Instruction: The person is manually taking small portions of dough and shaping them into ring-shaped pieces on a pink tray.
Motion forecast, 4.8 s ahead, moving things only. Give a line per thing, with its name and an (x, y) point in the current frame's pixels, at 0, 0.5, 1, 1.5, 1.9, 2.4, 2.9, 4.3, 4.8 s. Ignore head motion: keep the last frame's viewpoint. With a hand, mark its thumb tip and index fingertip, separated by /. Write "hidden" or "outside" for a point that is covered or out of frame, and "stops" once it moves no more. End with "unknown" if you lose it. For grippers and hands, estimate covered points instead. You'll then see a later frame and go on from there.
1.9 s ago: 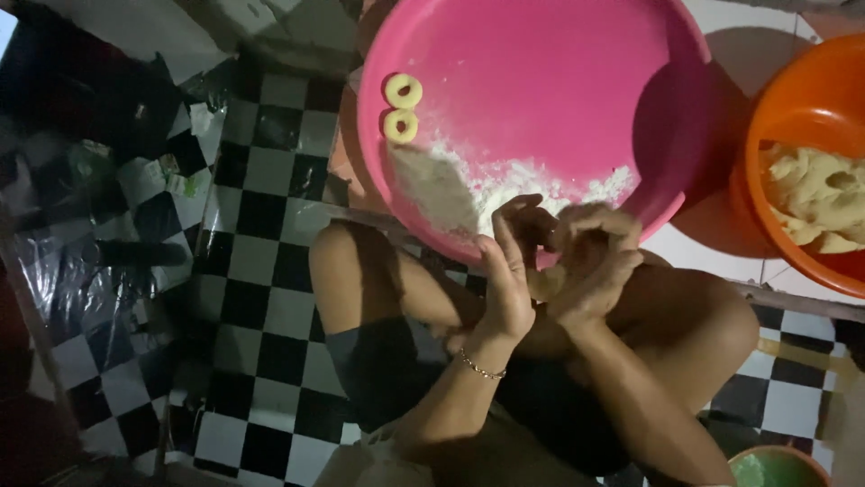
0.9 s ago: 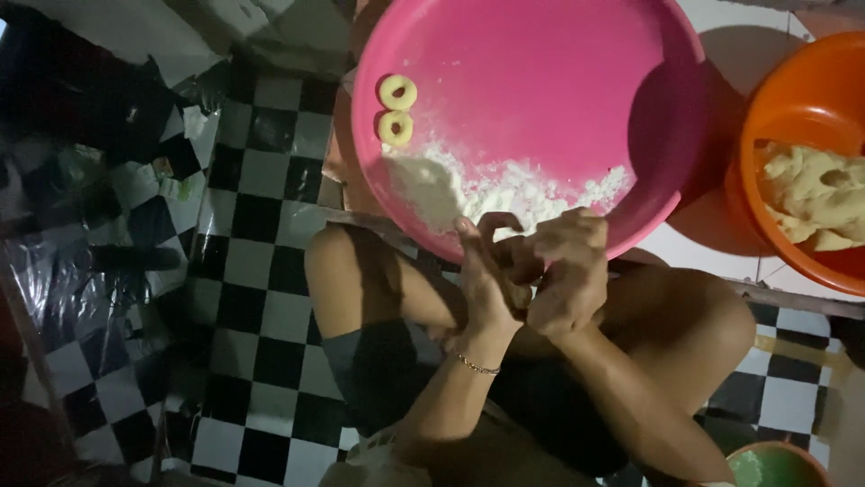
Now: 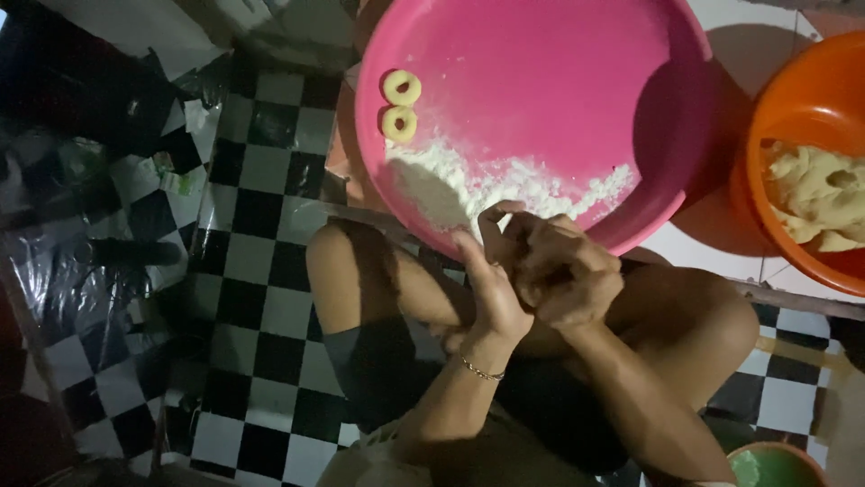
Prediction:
small piece of pale yellow dough: (540, 286) (535, 295) (543, 290) (519, 262) (500, 240) (478, 214) (521, 223) (501, 227) (509, 231)
left hand: (449, 236)/(515, 206) (483, 230)/(551, 207) (478, 238)/(537, 188) (449, 221)/(509, 191) (539, 227)/(570, 230) (497, 223)/(478, 184) (523, 237)/(476, 175) (501, 215)/(492, 198) (500, 227)/(504, 240)
right hand: (606, 273)/(533, 261) (572, 231)/(549, 203) (626, 252)/(561, 248) (594, 301)/(510, 266) (583, 261)/(558, 197) (536, 209)/(526, 194) (519, 216)/(500, 233) (513, 208)/(501, 218) (515, 214)/(503, 240)

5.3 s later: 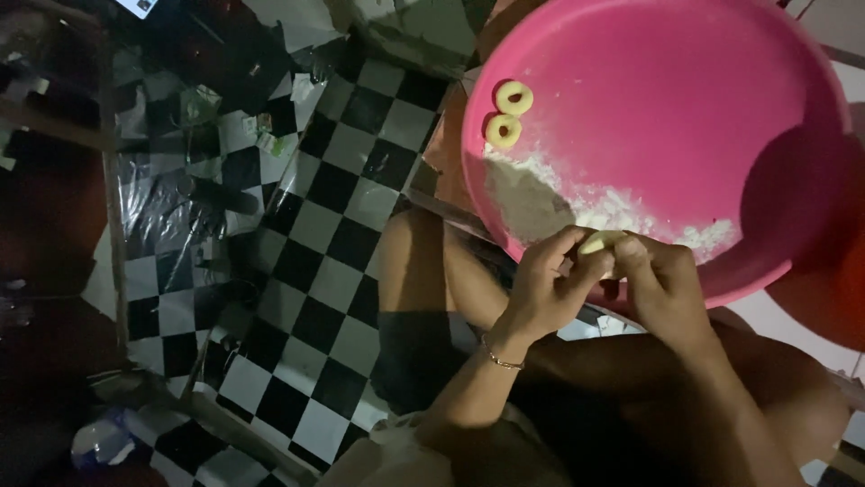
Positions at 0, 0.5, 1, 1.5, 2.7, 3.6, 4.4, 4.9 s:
left hand: (606, 260)/(603, 254) (605, 255)/(597, 259) (607, 250)/(604, 253) (589, 238)/(588, 245) (604, 245)/(599, 261) (621, 264)/(611, 273) (581, 246)/(597, 251) (592, 237)/(589, 247)
right hand: (625, 240)/(589, 246) (606, 230)/(593, 280) (624, 224)/(621, 293) (617, 228)/(612, 291) (620, 220)/(617, 287) (641, 214)/(617, 255) (603, 236)/(603, 255) (606, 228)/(604, 253)

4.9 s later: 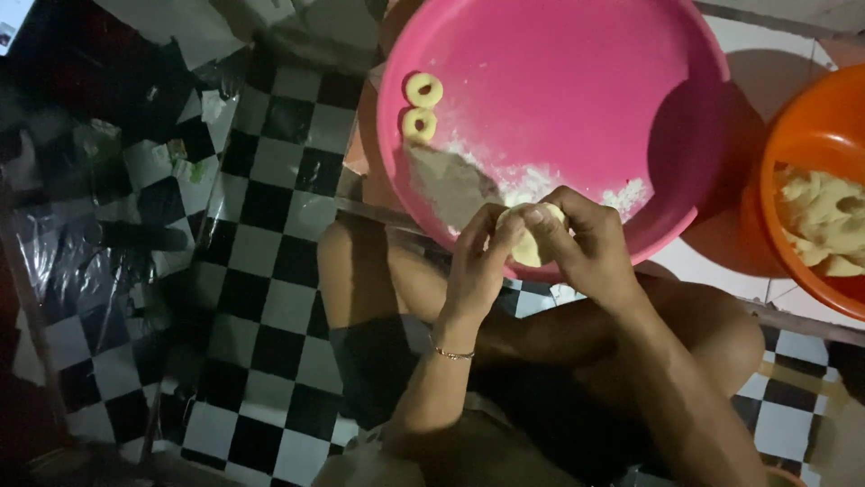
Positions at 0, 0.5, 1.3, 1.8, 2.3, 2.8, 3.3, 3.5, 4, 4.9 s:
small piece of pale yellow dough: (528, 235) (534, 242) (537, 257) (526, 258) (522, 252) (524, 262) (527, 264) (523, 269) (527, 253) (530, 243)
left hand: (519, 222)/(522, 231) (530, 232)/(527, 249) (538, 238)/(537, 238) (521, 226)/(525, 236) (504, 217)/(492, 196) (510, 230)/(511, 252) (528, 241)/(520, 243) (524, 243)/(518, 244) (518, 231)/(519, 243) (535, 256)/(528, 249)
right hand: (529, 211)/(531, 235) (545, 210)/(547, 242) (548, 208)/(545, 228) (538, 208)/(532, 246) (541, 209)/(531, 244) (533, 212)/(538, 251) (536, 214)/(535, 246) (534, 218)/(529, 243) (532, 215)/(540, 246) (543, 208)/(534, 229)

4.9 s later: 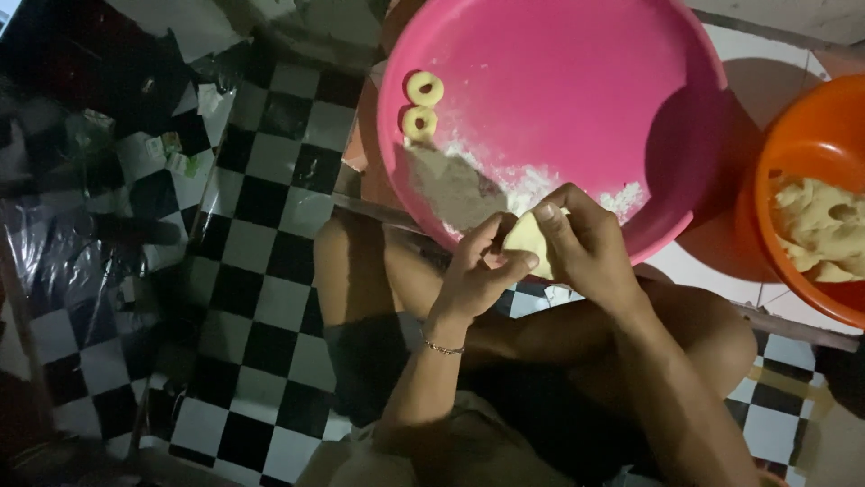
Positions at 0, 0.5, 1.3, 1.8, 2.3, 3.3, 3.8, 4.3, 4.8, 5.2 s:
left hand: (535, 254)/(528, 248) (513, 235)/(514, 245) (535, 244)/(527, 235) (525, 225)/(524, 237) (520, 223)/(522, 239) (536, 237)/(529, 239) (521, 229)/(524, 234) (523, 222)/(524, 225) (502, 220)/(512, 244) (542, 244)/(530, 236)
right hand: (543, 207)/(534, 228) (538, 211)/(538, 249) (545, 210)/(537, 234) (537, 205)/(529, 222) (536, 210)/(528, 218) (542, 202)/(534, 237) (551, 200)/(542, 237) (546, 201)/(542, 241) (528, 211)/(533, 244) (558, 196)/(547, 228)

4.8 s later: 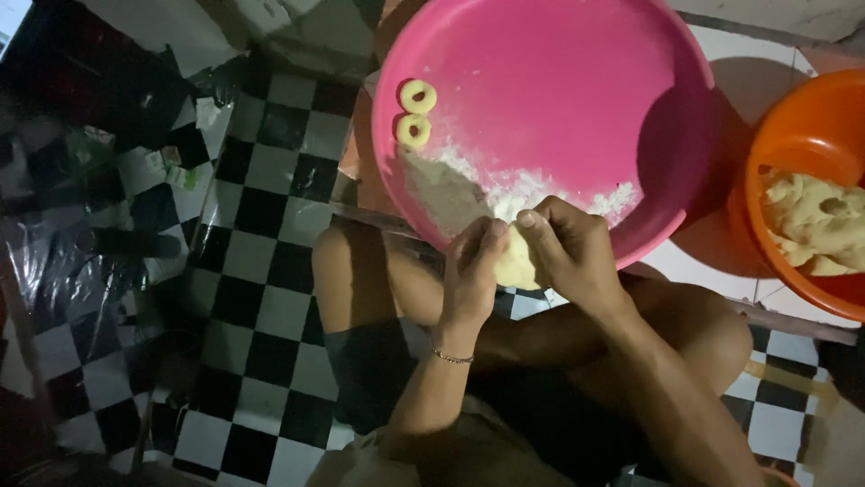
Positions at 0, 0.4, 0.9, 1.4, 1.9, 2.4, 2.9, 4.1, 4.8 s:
small piece of pale yellow dough: (516, 258) (533, 251) (527, 261) (536, 253) (514, 263) (511, 259) (509, 246) (506, 247) (510, 241)
left hand: (496, 225)/(508, 248) (536, 247)/(525, 240) (515, 229)/(519, 231) (515, 227)/(522, 248) (506, 228)/(512, 244) (504, 221)/(513, 243) (509, 213)/(511, 238) (500, 234)/(496, 229) (470, 211)/(495, 236)
right hand: (522, 215)/(527, 247) (551, 200)/(541, 232) (534, 209)/(531, 241) (558, 198)/(544, 229) (527, 216)/(522, 237) (527, 213)/(521, 240) (519, 210)/(519, 223) (504, 208)/(510, 223) (513, 213)/(513, 228)

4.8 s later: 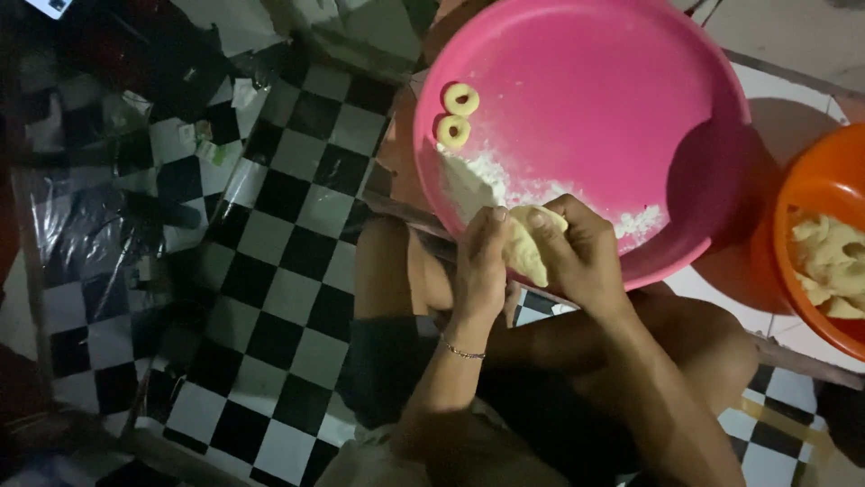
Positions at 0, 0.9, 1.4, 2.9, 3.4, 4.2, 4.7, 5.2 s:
small piece of pale yellow dough: (530, 243) (528, 255) (534, 257) (539, 250) (528, 255) (519, 261) (530, 262) (521, 256)
left hand: (495, 210)/(514, 237) (519, 222)/(524, 237) (528, 223)/(531, 249) (539, 245)/(533, 234) (527, 227)/(527, 234) (525, 231)/(528, 247) (523, 226)/(530, 238) (524, 226)/(525, 253)
right hand: (535, 217)/(534, 231) (547, 210)/(535, 236) (562, 208)/(549, 239) (561, 207)/(548, 237) (555, 207)/(538, 229) (534, 226)/(528, 237) (545, 212)/(539, 235) (535, 221)/(532, 241)

